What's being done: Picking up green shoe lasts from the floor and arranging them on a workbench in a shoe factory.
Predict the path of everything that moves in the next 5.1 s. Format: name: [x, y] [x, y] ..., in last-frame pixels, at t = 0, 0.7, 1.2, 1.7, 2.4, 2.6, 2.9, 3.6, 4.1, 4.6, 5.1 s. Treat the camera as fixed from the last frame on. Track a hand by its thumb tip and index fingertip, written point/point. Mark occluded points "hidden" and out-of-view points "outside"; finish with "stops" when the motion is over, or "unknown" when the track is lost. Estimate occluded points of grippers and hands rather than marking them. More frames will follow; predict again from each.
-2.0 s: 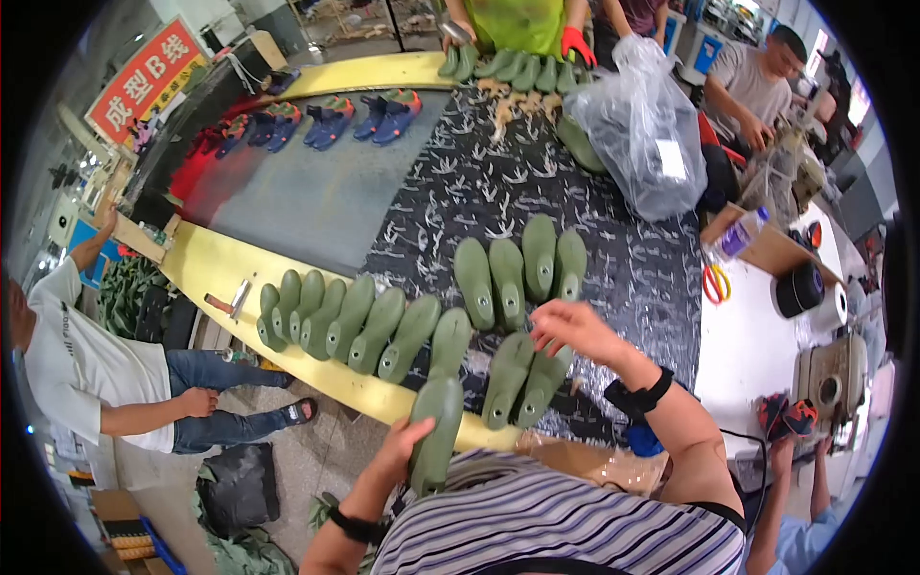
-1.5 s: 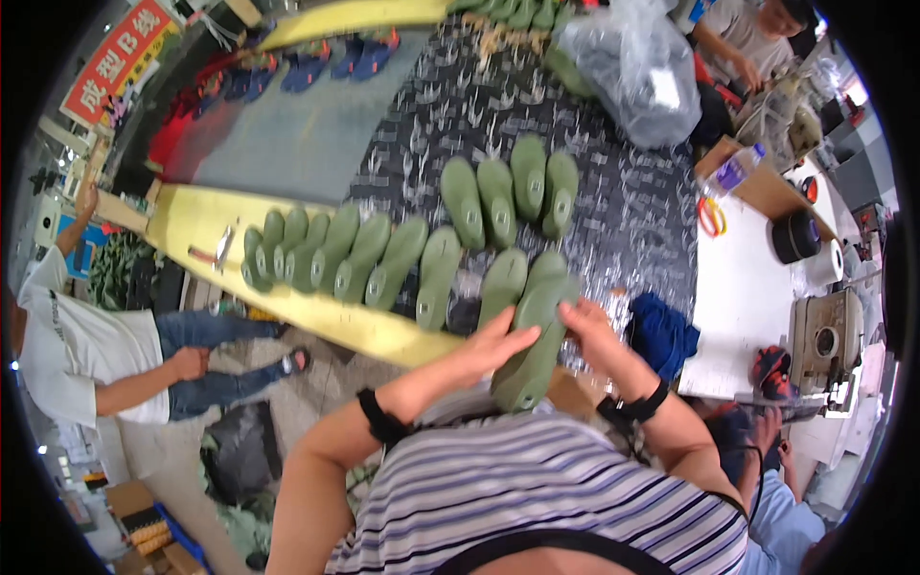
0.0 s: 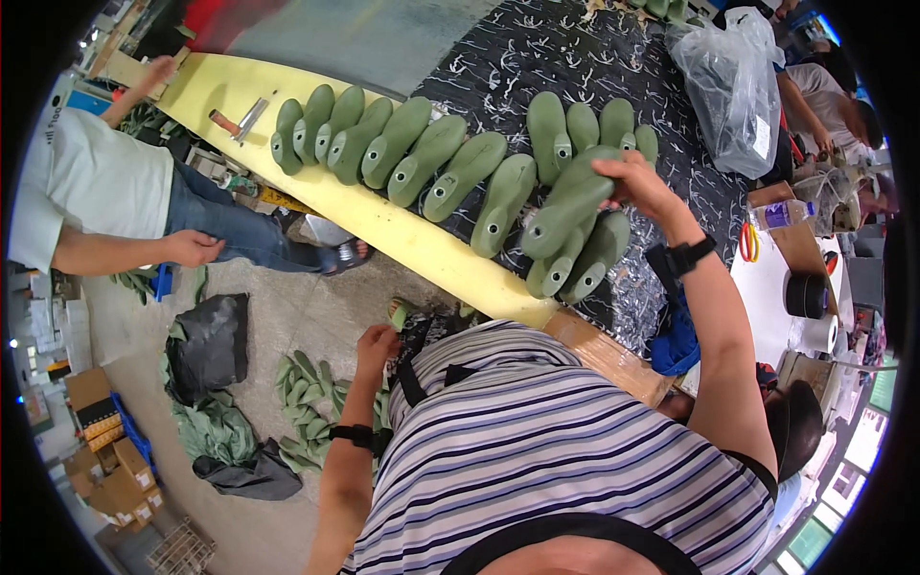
green shoe last: [571, 201] [532, 224] [500, 224] [502, 187] stops
green shoe last: [503, 204] [481, 202] [474, 185] [457, 178] [450, 186] stops
green shoe last: [584, 129] [584, 129] [584, 129] [591, 125] [574, 160] [584, 163] [697, 190] [712, 89] hidden hidden hidden
green shoe last: [647, 145] [647, 145] [647, 145] [647, 145] [647, 145] [647, 145] [647, 145] [635, 166] [667, 206] [733, 139] hidden
left hand: [391, 332]/[390, 326] [457, 231]/[440, 202] [468, 210]/[443, 196] [488, 236]/[469, 196] [504, 229]/[511, 196] [503, 229]/[510, 196] [499, 222]/[508, 191] [496, 218]/[502, 185] [496, 218]/[501, 184] [496, 218]/[502, 182] [563, 276]/[567, 237]
right hand: [597, 161]/[590, 175] [539, 184]/[541, 182] [513, 192]/[516, 194] [562, 160]/[572, 151] [569, 126]/[575, 111] [590, 127]/[594, 113] [729, 216]/[716, 212] [656, 144]/[657, 147] [702, 229]/[692, 232] [731, 168]/[722, 164] [626, 228]/[637, 230]

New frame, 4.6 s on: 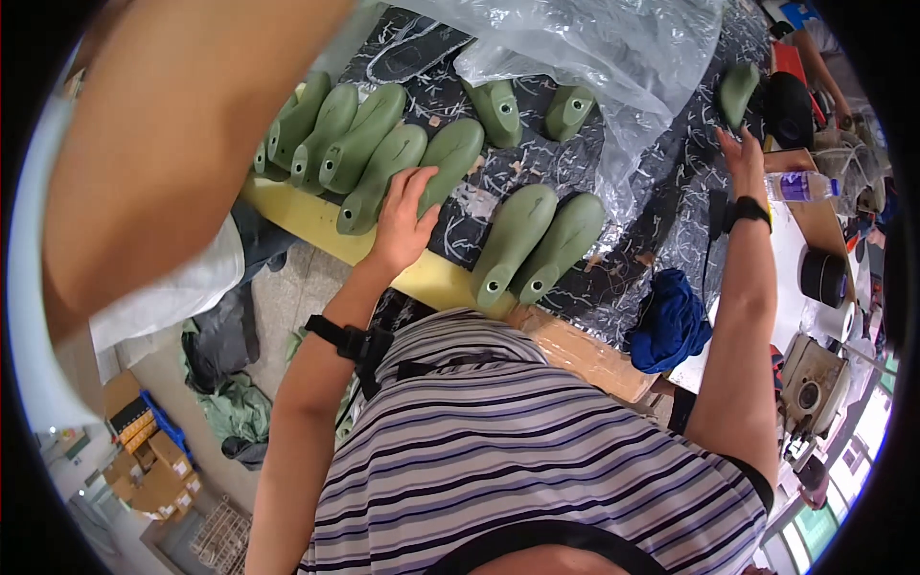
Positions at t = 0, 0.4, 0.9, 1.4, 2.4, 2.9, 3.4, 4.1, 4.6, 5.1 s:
green shoe last: [561, 247] [563, 245] [645, 231] hidden hidden hidden hidden hidden hidden hidden
green shoe last: [513, 244] [513, 244] [520, 226] [522, 228] [479, 196] [479, 196] [479, 196] hidden hidden hidden
green shoe last: [569, 112] [569, 112] [569, 112] [569, 112] [556, 103] [482, 37] hidden hidden hidden hidden
stuffed white plastic bag: hidden hidden hidden hidden hidden hidden [317, 132] [317, 132] [317, 132] [283, 304]
left hand: [434, 209]/[433, 170] [510, 274]/[511, 230] [514, 277]/[516, 233] [513, 281]/[513, 232] [390, 282]/[376, 255] [374, 388]/[367, 382] [403, 414]/[402, 414] [398, 432]/[399, 428] [407, 427]/[410, 421] [374, 440]/[376, 437]
right hand: [739, 126]/[728, 120] [599, 204]/[618, 202] [691, 251]/[683, 251] [664, 53]/[660, 53] [564, 119]/[595, 86] [485, 100]/[510, 53] [454, 36]/[484, 38] [289, 377]/[286, 369] [254, 382]/[235, 375] [276, 297]/[265, 275]

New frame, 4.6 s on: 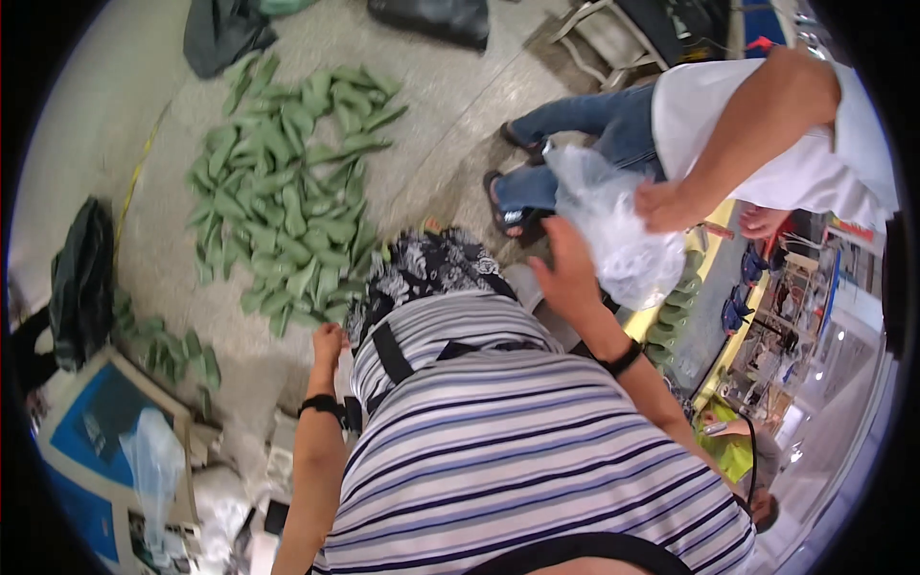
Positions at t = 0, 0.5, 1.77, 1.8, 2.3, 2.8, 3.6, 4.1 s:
stuffed white plastic bag: [621, 233] [558, 262] [255, 401] [245, 402] [187, 465] [132, 436] [92, 465] [168, 454]
large clear plastic bag with handles: [155, 467] [155, 467] [155, 467] [155, 467] [155, 467] [155, 467] [170, 484] [151, 504]
left hand: [337, 323]/[342, 322] [325, 293]/[322, 287] [250, 437]/[234, 421] [246, 437]/[231, 423] [206, 478]/[196, 469] [154, 474]/[153, 475] [157, 460]/[158, 459] [157, 493]/[155, 493]
right hand: [545, 259]/[563, 229] [582, 283]/[598, 270] [270, 406]/[254, 375] [260, 413]/[246, 384] [190, 485]/[183, 469] [115, 438]/[113, 424] [128, 478]/[129, 474] [154, 441]/[158, 443]

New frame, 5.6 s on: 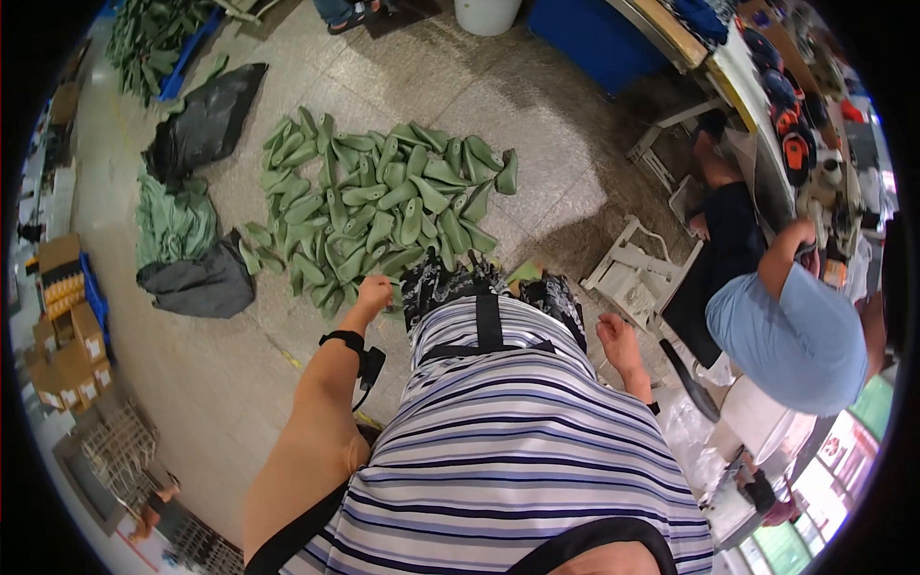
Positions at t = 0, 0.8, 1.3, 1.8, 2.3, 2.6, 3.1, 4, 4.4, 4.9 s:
green shoe last: hidden [510, 166] [510, 166] [514, 184] [481, 167] [448, 204] [471, 163] outside stops
green shoe last: hidden hidden hidden hidden [517, 194] [556, 181] [587, 106] outside stops
left hand: [389, 286]/[391, 284] [513, 212]/[511, 209] [506, 191]/[500, 192] [521, 172]/[510, 171] [482, 158]/[482, 163] [452, 194]/[458, 198] [475, 146]/[473, 150] outside [471, 215]/[459, 209] [485, 191]/[479, 193]
right hand: [601, 325]/[602, 319] [582, 194]/[582, 198] [494, 207]/[500, 209] [483, 203]/[485, 203] [512, 178]/[507, 191] [552, 161]/[551, 167] [576, 87]/[576, 99] outside [537, 128]/[536, 131] [511, 163]/[515, 164]

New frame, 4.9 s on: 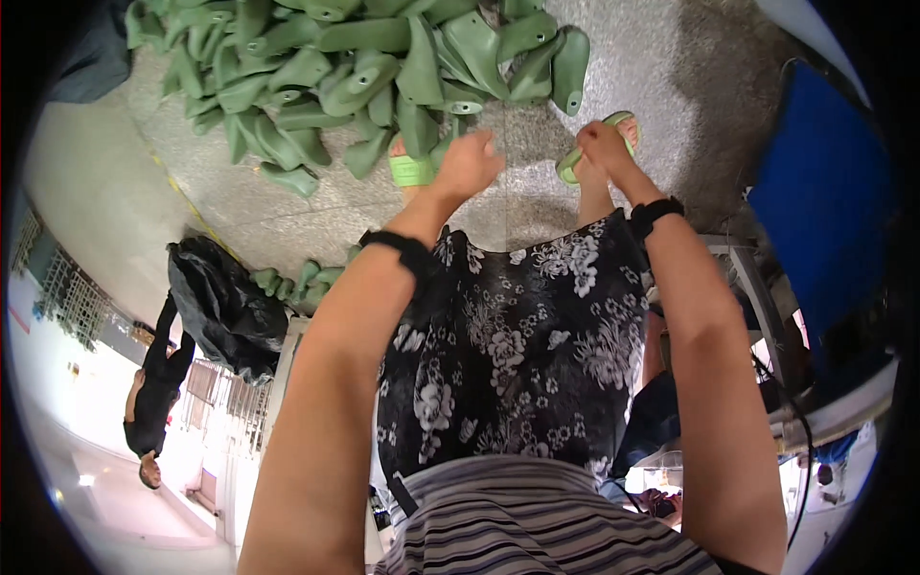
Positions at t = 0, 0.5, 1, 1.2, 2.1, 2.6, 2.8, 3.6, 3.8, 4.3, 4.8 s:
green shoe last: [533, 72] [531, 56] [490, 142] [455, 155] outside [817, 492] [847, 431] hidden hidden hidden hidden
green shoe last: [525, 34] [525, 34] [508, 40] [537, 51] [751, 397] [839, 463] [847, 462] [870, 383] [866, 393] hidden hidden
left hand: [498, 154]/[489, 141] [534, 77]/[504, 66] [506, 157]/[497, 146] [470, 173]/[466, 165] outside/[680, 534] [832, 500]/[806, 484] unknown
right hand: [578, 135]/[580, 135] [561, 91]/[563, 88] [540, 40]/[529, 32] [546, 64]/[546, 57] [738, 437]/[739, 395] [819, 484]/[816, 470] [832, 475]/[826, 465] [874, 389]/[866, 388] [873, 403]/[867, 401] [692, 256]/[691, 241] [580, 154]/[576, 163]

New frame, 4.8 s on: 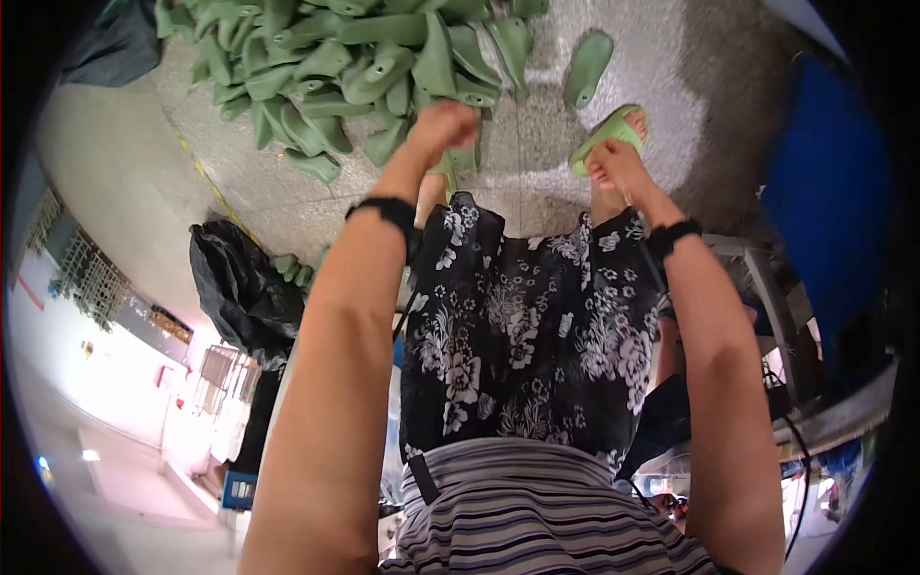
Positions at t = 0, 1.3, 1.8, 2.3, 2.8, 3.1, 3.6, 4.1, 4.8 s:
green shoe last: [586, 69] [586, 69] [581, 93] [625, 282] hidden hidden hidden hidden hidden
green shoe last: hidden [617, 90] [630, 134] [749, 341] [834, 477] hidden hidden hidden hidden
left hand: [475, 114]/[473, 120] [571, 99]/[540, 72] [572, 116]/[555, 117] [549, 296]/[532, 259] [813, 505]/[812, 463] unknown
right hand: [591, 148]/[588, 157] [626, 68]/[601, 73] [640, 113]/[612, 122] [779, 324]/[727, 318] unknown

